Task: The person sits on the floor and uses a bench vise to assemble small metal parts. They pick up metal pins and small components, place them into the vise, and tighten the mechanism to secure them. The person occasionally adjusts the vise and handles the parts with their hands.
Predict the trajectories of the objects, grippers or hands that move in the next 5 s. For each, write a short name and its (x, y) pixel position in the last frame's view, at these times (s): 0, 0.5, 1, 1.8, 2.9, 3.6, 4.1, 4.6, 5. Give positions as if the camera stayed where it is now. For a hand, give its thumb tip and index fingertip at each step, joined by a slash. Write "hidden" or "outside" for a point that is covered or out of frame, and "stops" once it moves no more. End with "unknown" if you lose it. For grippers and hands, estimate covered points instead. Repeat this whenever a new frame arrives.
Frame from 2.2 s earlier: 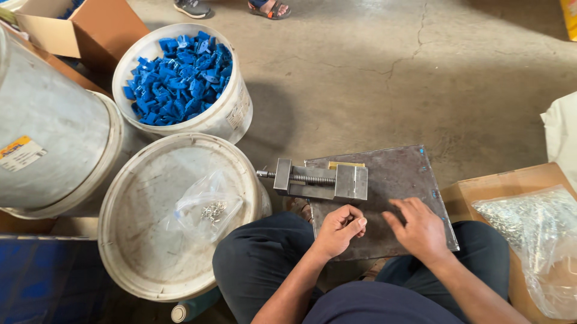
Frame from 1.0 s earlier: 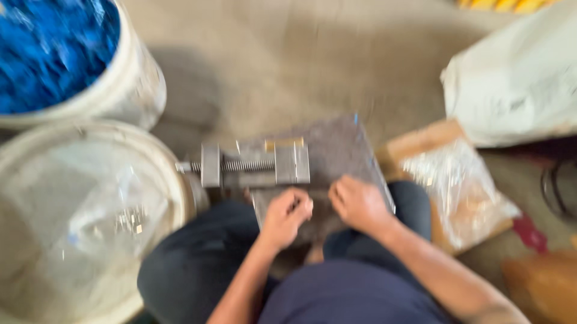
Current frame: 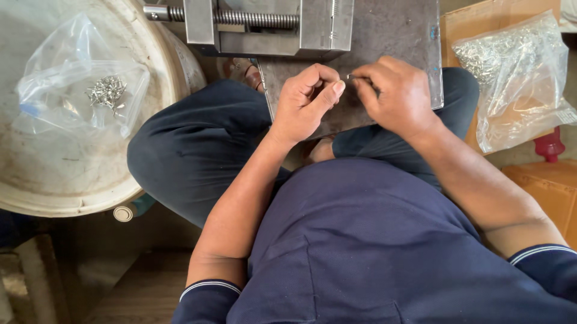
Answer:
small metal pin: (348, 76) (345, 81) (350, 81) (337, 97) (345, 23) hidden hidden hidden hidden
left hand: (339, 86)/(337, 89) (338, 90)/(336, 93) (336, 96)/(341, 92) (334, 101)/(329, 110) (339, 76)/(337, 84) (339, 79)/(335, 84) (321, 94)/(320, 94) (319, 100)/(318, 97) (316, 92)/(314, 90)
right hand: (357, 83)/(359, 75) (351, 84)/(349, 78) (360, 79)/(357, 84) (341, 103)/(341, 97) (357, 19)/(362, 18) (353, 22)/(350, 15) (532, 66)/(532, 60) (457, 78)/(453, 77) (440, 55)/(437, 54)

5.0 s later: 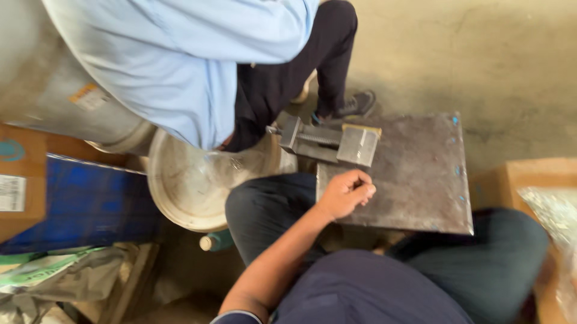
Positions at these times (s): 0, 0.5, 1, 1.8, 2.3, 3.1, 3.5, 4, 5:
bunch of small metal pins: hidden hidden hidden outside outside (421, 168) stops
left hand: (373, 192)/(372, 190) (385, 194)/(383, 192) (376, 189)/(374, 188) (365, 178)/(364, 174) (369, 185)/(369, 182) (373, 191)/(374, 186) (356, 184)/(355, 180) (392, 198)/(388, 195) (411, 215)/(407, 226)
right hand: (540, 204)/(537, 202) (544, 209)/(542, 207) outside outside outside (447, 177)/(448, 169) (540, 250)/(536, 246) (479, 156)/(481, 152) (413, 230)/(418, 220)

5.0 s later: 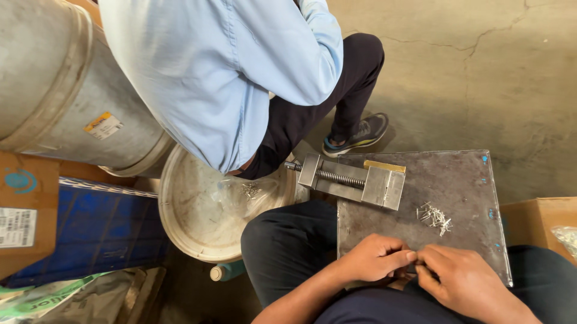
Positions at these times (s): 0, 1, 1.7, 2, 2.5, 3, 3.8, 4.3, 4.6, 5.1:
small metal pin: hidden (393, 231) (388, 185) (388, 184) hidden hidden hidden hidden hidden hidden
small metal pin: hidden hidden hidden hidden hidden hidden hidden hidden (406, 227) (396, 209)
left hand: (414, 256)/(409, 266) (387, 221)/(390, 237) (387, 215)/(384, 206) (386, 216)/(384, 208) (385, 216)/(382, 208) (382, 215)/(379, 210) (383, 219)/(379, 214) (392, 226)/(389, 217) (402, 237)/(400, 229) (395, 232)/(392, 229)
right hand: (417, 272)/(422, 261) (397, 233)/(402, 229) (394, 187)/(398, 187) (392, 186)/(397, 188) (415, 186)/(413, 182) (433, 224)/(445, 209) (414, 207)/(416, 200) (419, 209)/(423, 208) (411, 227)/(415, 224) (405, 226)/(407, 223)

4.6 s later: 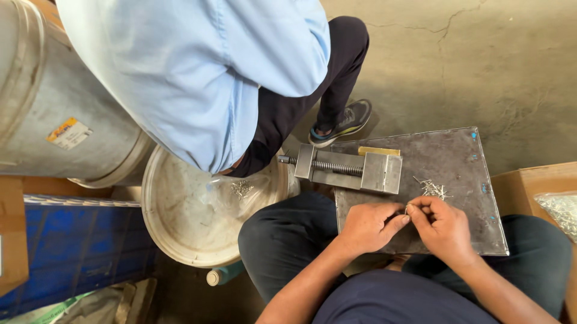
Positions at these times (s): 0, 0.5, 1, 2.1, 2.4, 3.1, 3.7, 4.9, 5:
small metal pin: (407, 209) (398, 193) (387, 174) hidden hidden hidden hidden hidden hidden
left hand: (408, 220)/(403, 212) (398, 215)/(394, 213) (390, 205)/(387, 195) (392, 208)/(388, 206) (401, 218)/(397, 215) (399, 218)/(387, 218) (389, 195)/(394, 197) (388, 196)/(388, 188) (388, 198)/(389, 190)
right hand: (411, 208)/(415, 204) (406, 208)/(407, 204) (395, 174)/(398, 173) (410, 206)/(409, 204) (413, 214)/(414, 211) (403, 214)/(402, 215) (397, 191)/(401, 189) (431, 168)/(431, 153) (414, 186)/(419, 162)

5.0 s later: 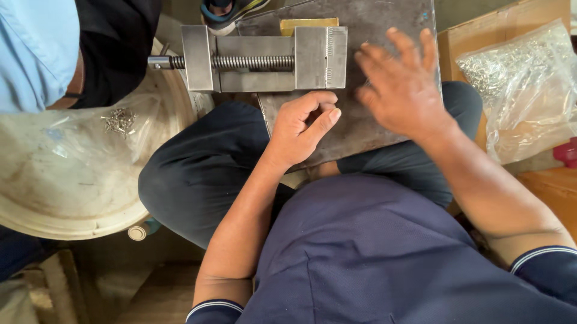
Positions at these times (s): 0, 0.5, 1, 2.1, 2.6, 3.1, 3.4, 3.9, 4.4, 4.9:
small metal pin: hidden (357, 106) (357, 106) (333, 80) hidden hidden hidden hidden hidden hidden
small metal pin: hidden hidden hidden hidden hidden hidden hidden (368, 93) (361, 103) (353, 118)
left hand: (336, 114)/(335, 103) (337, 113)/(334, 107) (340, 114)/(337, 108) (339, 114)/(336, 101) (340, 114)/(337, 101) (343, 119)/(341, 101) (340, 116)/(340, 95) (349, 138)/(344, 135) (353, 126)/(349, 118) (350, 125)/(350, 129)
right hand: (363, 91)/(367, 57) (382, 117)/(385, 101) (362, 115)/(362, 106) (344, 79)/(348, 78) (346, 78)/(344, 69) (388, 114)/(388, 107) (386, 112)/(386, 104) (373, 95)/(378, 85) (368, 99)/(374, 96) (358, 119)/(361, 112)

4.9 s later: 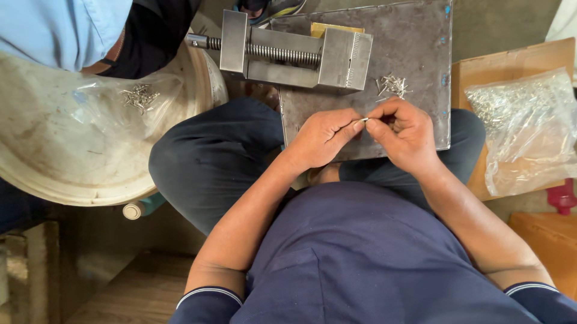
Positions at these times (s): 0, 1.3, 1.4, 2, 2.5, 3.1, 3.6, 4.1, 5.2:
small metal pin: (364, 120) (349, 80) hidden hidden hidden hidden hidden hidden hidden
small metal pin: hidden hidden hidden (393, 101) (363, 116) (361, 119) (349, 85) (350, 78) hidden
left hand: (361, 125)/(359, 130) (353, 116)/(356, 99) (353, 116)/(356, 98) (353, 121)/(354, 111) (360, 122)/(364, 120) (358, 126)/(359, 127) (350, 117)/(354, 100) (351, 119)/(354, 100) (341, 120)/(344, 101)
right hand: (368, 122)/(371, 116) (358, 79)/(361, 79) (366, 77)/(367, 74) (387, 103)/(392, 96) (368, 114)/(374, 114) (365, 120)/(370, 116) (356, 84)/(362, 84) (356, 78)/(361, 76) (402, 82)/(402, 76)

